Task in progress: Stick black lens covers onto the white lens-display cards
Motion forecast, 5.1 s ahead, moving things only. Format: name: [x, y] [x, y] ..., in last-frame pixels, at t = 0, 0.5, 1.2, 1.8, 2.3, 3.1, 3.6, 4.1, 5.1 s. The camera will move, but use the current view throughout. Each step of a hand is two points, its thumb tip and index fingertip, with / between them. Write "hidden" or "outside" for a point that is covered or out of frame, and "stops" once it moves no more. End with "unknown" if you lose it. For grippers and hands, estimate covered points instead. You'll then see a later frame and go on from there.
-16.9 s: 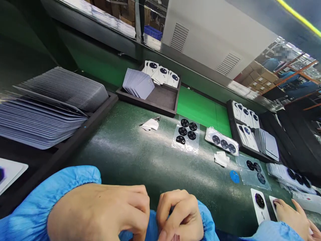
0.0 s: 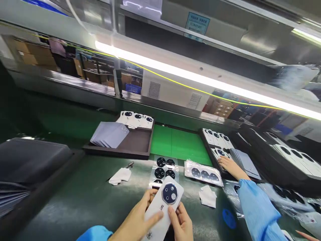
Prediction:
white lens-display card: [161, 213] [165, 197] [165, 195] [166, 196] [169, 200] [178, 225] outside outside [177, 240]
white lens-display card: hidden hidden hidden [158, 188] [158, 189] [156, 219] outside outside [150, 235]
left hand: [162, 213]/[162, 194] [163, 190]/[164, 196] [163, 188]/[161, 196] [163, 191]/[157, 197] [162, 190]/[156, 199] [151, 207]/[148, 213] [146, 223]/[147, 201] [145, 225]/[150, 199] [144, 225]/[148, 197]
right hand: [169, 207]/[165, 201] [171, 199]/[166, 198] [172, 198]/[171, 199] [171, 199]/[171, 201] [175, 197]/[172, 205] [186, 215]/[183, 218] [187, 220]/[188, 233] [184, 222]/[185, 226] [183, 219]/[185, 218]

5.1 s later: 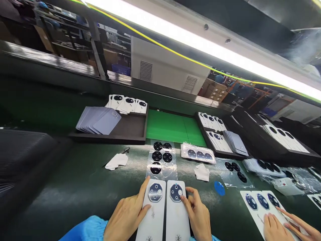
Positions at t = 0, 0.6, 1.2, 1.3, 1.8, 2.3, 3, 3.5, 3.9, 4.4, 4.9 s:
white lens-display card: [178, 212] [186, 228] stops
white lens-display card: [152, 212] [156, 205] stops
white wiping cloth: [116, 161] [116, 161] [116, 161] [119, 163] [139, 175] [162, 189] [158, 148] [155, 147] [152, 147] [149, 146] [166, 170]
black tweezers: [118, 157] [118, 157] [118, 157] [121, 158] [141, 167] [162, 178] [156, 145] [154, 143] [151, 142] [148, 140] [166, 160]
small pump dispenser bottle: hidden hidden hidden hidden hidden hidden hidden hidden outside [206, 160] [188, 164]
left hand: [145, 201]/[147, 177] [145, 203]/[152, 183] [118, 157]/[115, 160] unknown
right hand: [181, 192]/[183, 191] [180, 193]/[183, 190] [185, 192]/[183, 190] [184, 192]/[182, 190] [191, 194]/[186, 187] [166, 188]/[159, 180] unknown

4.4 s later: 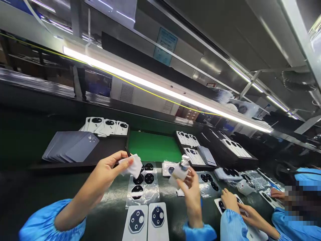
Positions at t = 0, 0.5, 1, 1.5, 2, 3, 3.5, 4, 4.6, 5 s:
white wiping cloth: [132, 165] [147, 188] [160, 199] [163, 198] [151, 190] [153, 197] [158, 202] [161, 208] [166, 210] [174, 175]
black tweezers: [132, 160] [149, 178] [160, 190] hidden hidden [160, 212] [168, 214] hidden hidden hidden
small pump dispenser bottle: [180, 172] [168, 179] stops
left hand: [135, 158]/[131, 162] [151, 180]/[145, 184] [163, 193]/[158, 194] [159, 201]/[159, 190] [150, 186]/[152, 190] [148, 192]/[147, 199] [142, 208]/[146, 220] [162, 206]/[160, 211] [169, 214]/[159, 210] [157, 185]/[155, 187]
right hand: [180, 176]/[189, 166] [168, 189]/[175, 176] [163, 202]/[155, 205] [171, 200]/[163, 202] unknown

